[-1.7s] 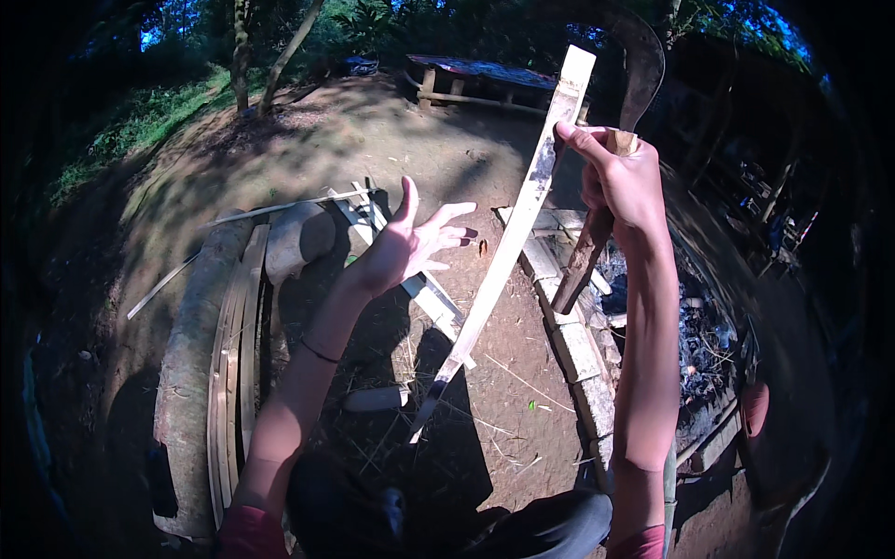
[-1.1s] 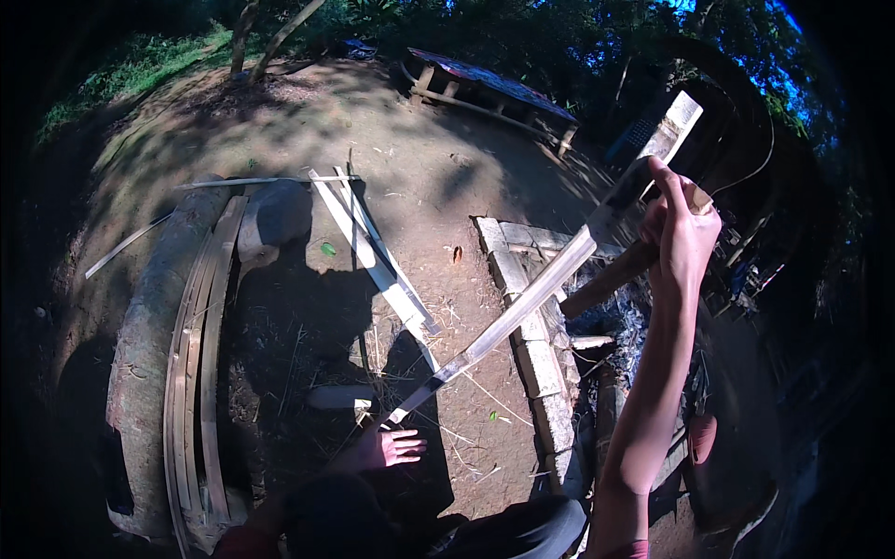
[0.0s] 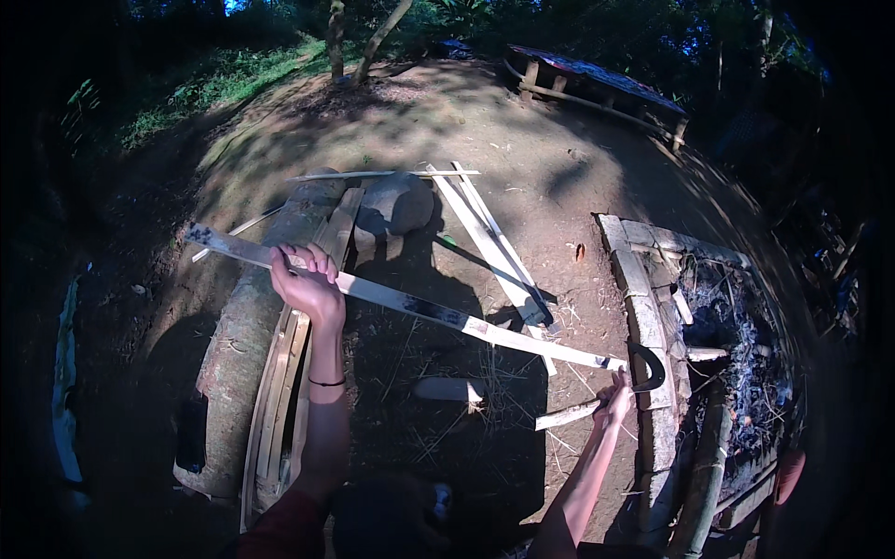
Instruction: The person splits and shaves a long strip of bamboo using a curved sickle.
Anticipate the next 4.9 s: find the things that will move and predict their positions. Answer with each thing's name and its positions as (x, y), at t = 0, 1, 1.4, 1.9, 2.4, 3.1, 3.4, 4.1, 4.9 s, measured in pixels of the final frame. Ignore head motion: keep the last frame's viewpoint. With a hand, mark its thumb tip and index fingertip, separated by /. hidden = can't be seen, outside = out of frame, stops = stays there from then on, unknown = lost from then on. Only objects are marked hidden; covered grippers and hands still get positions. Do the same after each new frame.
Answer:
long bamboo strip with dark patch: (413, 305) (507, 250) (501, 255) (498, 265) (498, 264) (553, 279) (548, 279) (551, 279) (539, 270)
curved sickle with wooden handle: (636, 390) (552, 402) (500, 377) (504, 383) (497, 374) (517, 379) (507, 377) (515, 386) (541, 397)
left hand: (270, 251)/(290, 252) (465, 107)/(475, 133) (458, 105)/(470, 137) (464, 103)/(470, 125) (476, 104)/(482, 118) (560, 133)/(556, 160) (557, 130)/(553, 160) (555, 129)/(555, 158) (542, 121)/(545, 133)
right hand: (625, 371)/(617, 376) (545, 408)/(522, 414) (493, 390)/(486, 392) (498, 392)/(492, 395) (492, 381)/(485, 386) (507, 386)/(502, 395) (500, 383)/(495, 388) (505, 392)/(499, 398) (519, 409)/(531, 386)

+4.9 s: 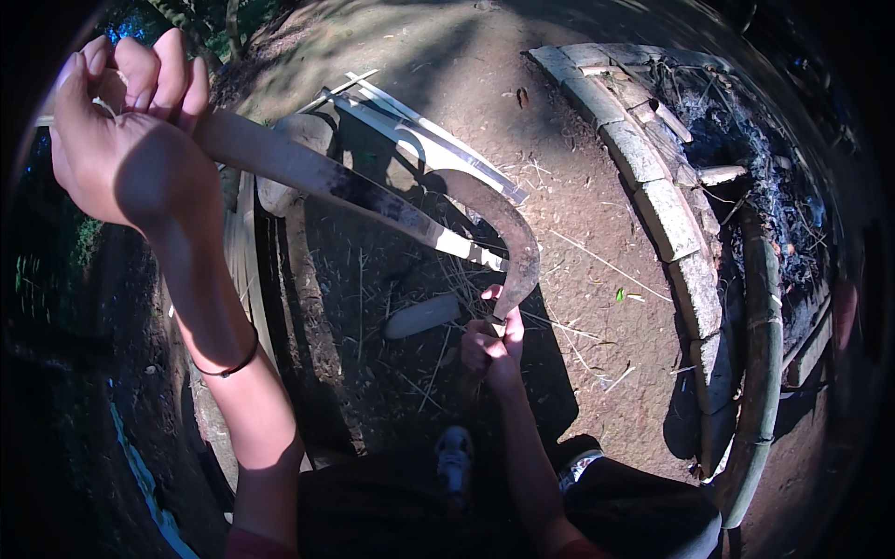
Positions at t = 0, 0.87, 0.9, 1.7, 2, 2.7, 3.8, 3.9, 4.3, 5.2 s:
curved sickle with wooden handle: (503, 307) (481, 296) (477, 295) (460, 294) (491, 292) (447, 297) (482, 300) (476, 298) (479, 300) (465, 302)
right hand: (475, 337)/(487, 296) (472, 318)/(478, 316) (468, 316)/(472, 315) (456, 310)/(455, 320) (482, 307)/(480, 319) (445, 315)/(455, 324) (475, 315)/(481, 327) (466, 315)/(473, 328) (468, 314)/(476, 325) (460, 319)/(466, 333)

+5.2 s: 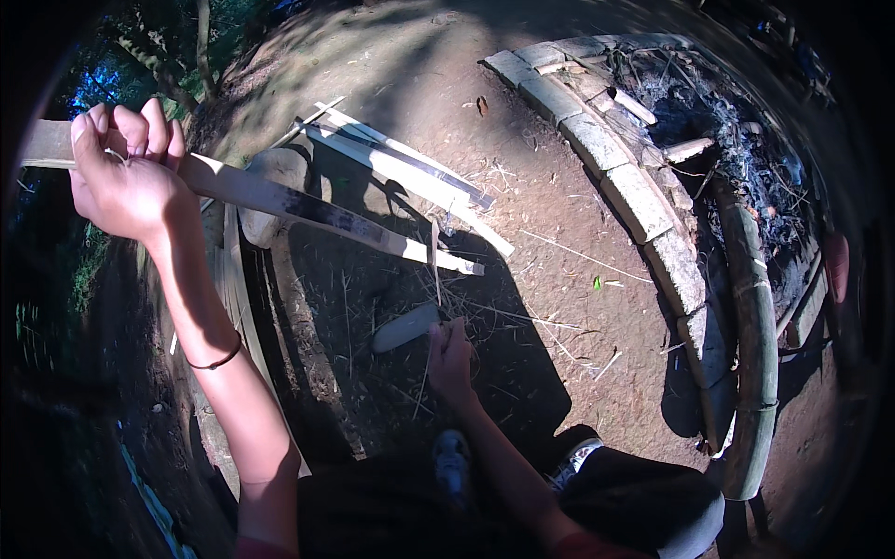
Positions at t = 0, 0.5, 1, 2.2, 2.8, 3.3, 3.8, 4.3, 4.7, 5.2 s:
long bamboo strip with dark patch: (268, 197) (264, 198) (260, 197) (272, 185) (277, 181) (270, 185) (268, 187) (289, 157) (332, 119) (336, 110)
curved sickle with wooden handle: (441, 307) (435, 307) (459, 312) (422, 312) (427, 312) (443, 309) (454, 297) (453, 299) (470, 298) (455, 308)
left hand: (85, 116)/(121, 118) (86, 119)/(120, 120) (89, 117)/(121, 118) (100, 100)/(137, 106) (106, 90)/(136, 94) (105, 107)/(131, 107) (106, 114)/(132, 113) (144, 60)/(178, 70) outside/(222, 11) outside/(227, 0)
right hand: (438, 324)/(446, 337) (436, 324)/(445, 337) (452, 332)/(461, 344) (421, 330)/(430, 341) (420, 327)/(424, 335) (434, 328)/(440, 338) (449, 320)/(457, 330) (446, 317)/(450, 331) (454, 317)/(460, 329) (453, 330)/(454, 342)

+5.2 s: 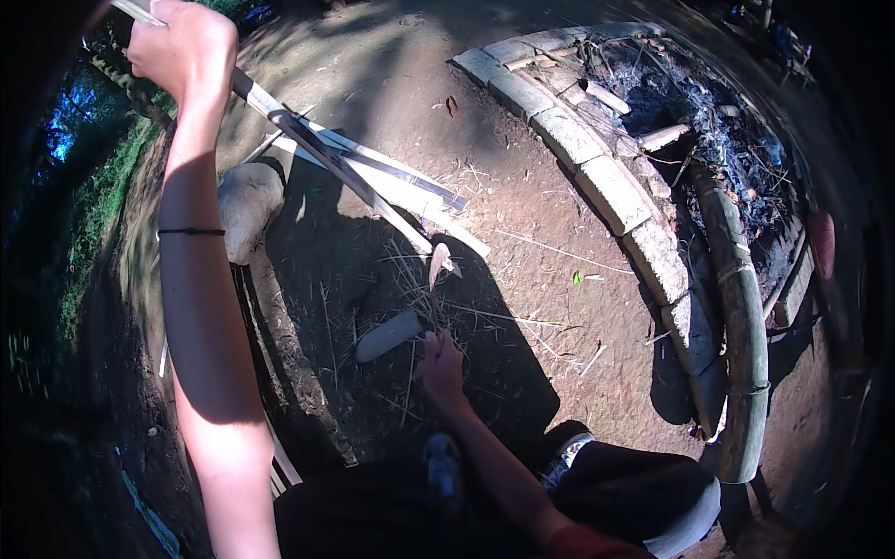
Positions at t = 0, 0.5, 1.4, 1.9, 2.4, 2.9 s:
long bamboo strip with dark patch: (294, 129) (297, 134) (258, 212) (255, 229) (200, 298) (187, 341)
curved sickle with wooden handle: (431, 314) (452, 305) (477, 306) (445, 309) (358, 345) (339, 360)
left hand: (164, 3)/(180, 25) (162, 5)/(179, 25) (88, 157)/(106, 155) (69, 201)/(89, 192) (31, 269)/(45, 264) unknown
right hand: (430, 337)/(433, 348) (439, 325)/(438, 343) (471, 313)/(461, 336) (436, 323)/(437, 342) (358, 370)/(368, 384) (346, 385)/(355, 398)

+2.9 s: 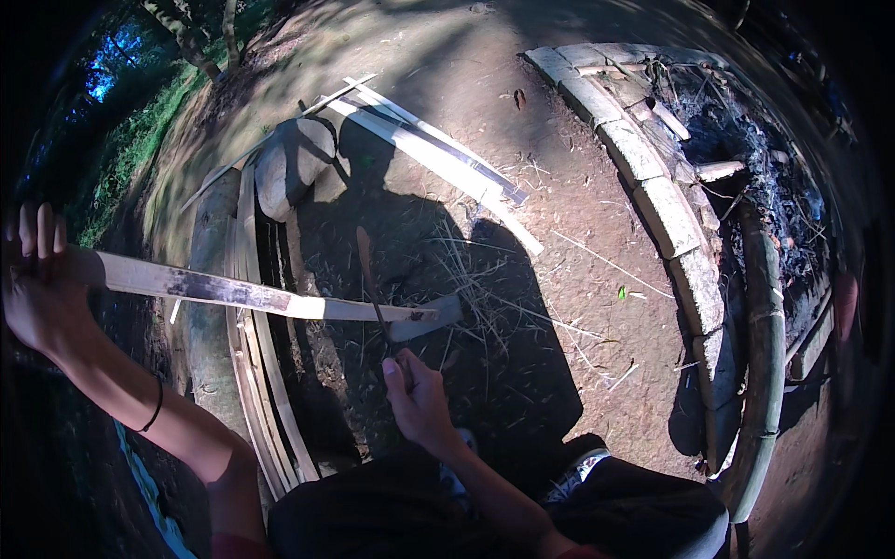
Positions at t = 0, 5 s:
long bamboo strip with dark patch: (217, 289) (220, 227)
curved sickle with wooden handle: (386, 335) (412, 349)
right hand: (389, 363)/(395, 379) (410, 363)/(412, 382)

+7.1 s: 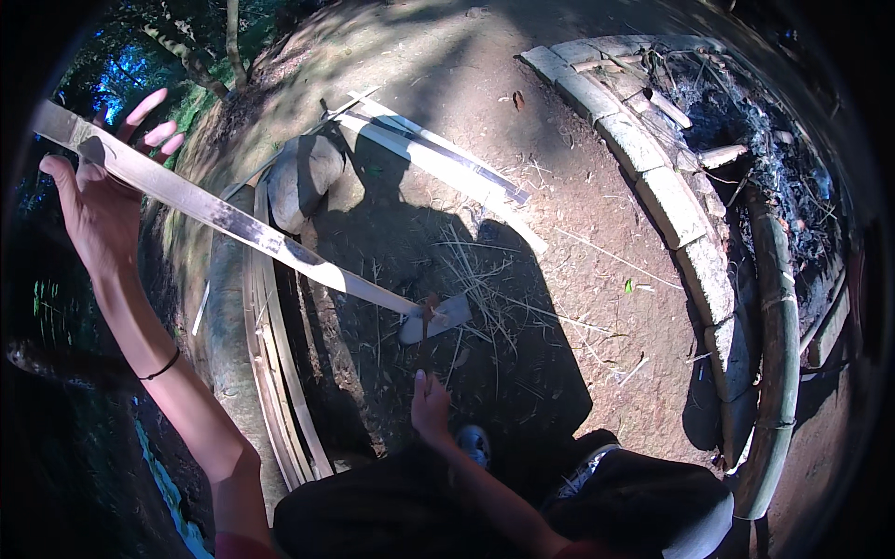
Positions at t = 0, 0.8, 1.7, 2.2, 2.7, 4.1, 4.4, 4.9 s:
long bamboo strip with dark patch: (245, 228) (204, 239) (261, 207) (265, 205) (267, 206) (258, 205) (243, 207) (251, 198)
curved sickle with wooden handle: (424, 356) (410, 340) (441, 336) (461, 336) (456, 354) (460, 357) (458, 352) (444, 358)
left hand: (54, 159)/(119, 98) (208, 237)/(242, 244) (264, 214)/(298, 219) (268, 210)/(298, 216) (270, 213)/(301, 220) (257, 204)/(293, 210) (246, 204)/(279, 209) (252, 196)/(285, 205)
right hand: (421, 375)/(424, 396) (410, 356)/(411, 376) (435, 355)/(445, 369) (459, 350)/(459, 375) (451, 370)/(462, 383) (455, 374)/(464, 390) (456, 370)/(465, 388) (449, 377)/(463, 387)

